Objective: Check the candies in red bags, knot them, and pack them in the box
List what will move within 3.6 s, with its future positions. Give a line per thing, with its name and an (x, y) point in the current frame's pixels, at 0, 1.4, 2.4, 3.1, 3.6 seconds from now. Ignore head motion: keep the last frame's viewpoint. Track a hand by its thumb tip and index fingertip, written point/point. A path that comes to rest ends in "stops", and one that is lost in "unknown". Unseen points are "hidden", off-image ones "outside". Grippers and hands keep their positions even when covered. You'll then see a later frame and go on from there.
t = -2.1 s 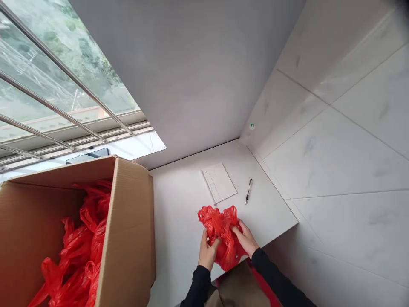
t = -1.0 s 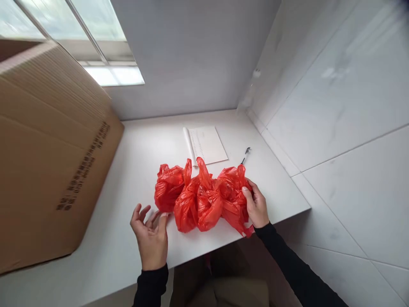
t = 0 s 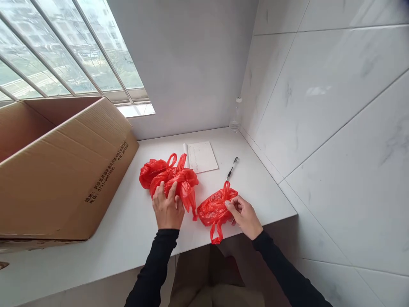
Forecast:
red plastic candy bag: (215, 209) (208, 203) (206, 205) (198, 213) (192, 214)
left hand: (179, 199)/(179, 186) (188, 213)/(192, 207) (207, 225)/(203, 205) (178, 205)/(176, 201) (176, 215)/(166, 201)
right hand: (227, 202)/(230, 209) (232, 192)/(233, 189) (226, 220)/(215, 209) (219, 209)/(211, 206) (212, 206)/(208, 208)

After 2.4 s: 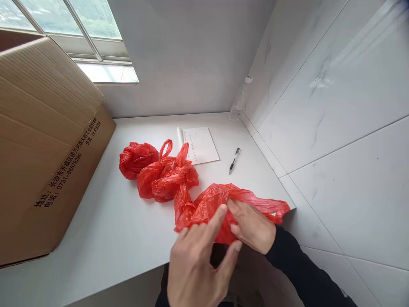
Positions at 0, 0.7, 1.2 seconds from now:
red plastic candy bag: (215, 207) (208, 219) (199, 218)
left hand: (225, 236)/(220, 212) (189, 216)/(181, 206) (186, 229)/(166, 206)
right hand: (237, 221)/(223, 209) (229, 210)/(219, 205) (218, 205)/(213, 206)

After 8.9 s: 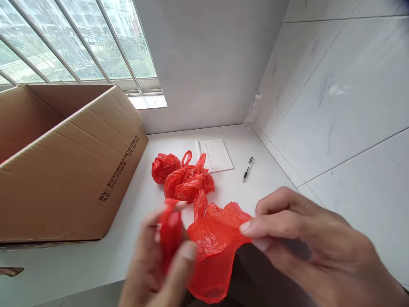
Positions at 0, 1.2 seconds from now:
red plastic candy bag: (214, 243) (196, 238)
left hand: (194, 241)/(180, 210) (178, 232)/(194, 214)
right hand: (261, 243)/(244, 244) (201, 222)/(186, 215)

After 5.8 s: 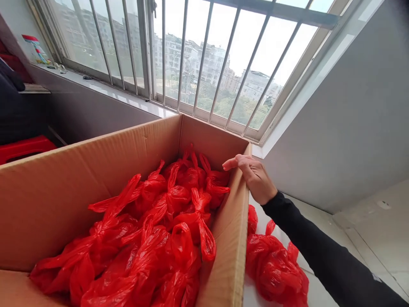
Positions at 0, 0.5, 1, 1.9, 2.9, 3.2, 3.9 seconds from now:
red plastic candy bag: (283, 275) (283, 275) (283, 275) outside outside outside outside
right hand: (240, 156)/(225, 167) (322, 271)/(315, 258) (318, 289)/(311, 275) outside outside outside outside

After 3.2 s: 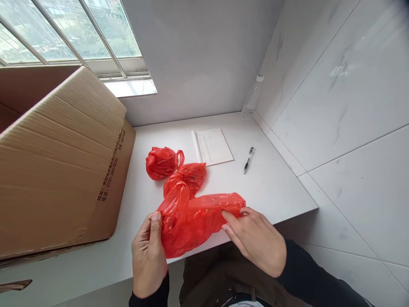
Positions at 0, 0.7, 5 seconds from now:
red plastic candy bag: (195, 222) (195, 223) (205, 242)
left hand: (159, 215)/(166, 219) (173, 222)/(179, 230) (170, 228)/(172, 227)
right hand: (226, 224)/(222, 218) (205, 238)/(198, 215) unknown

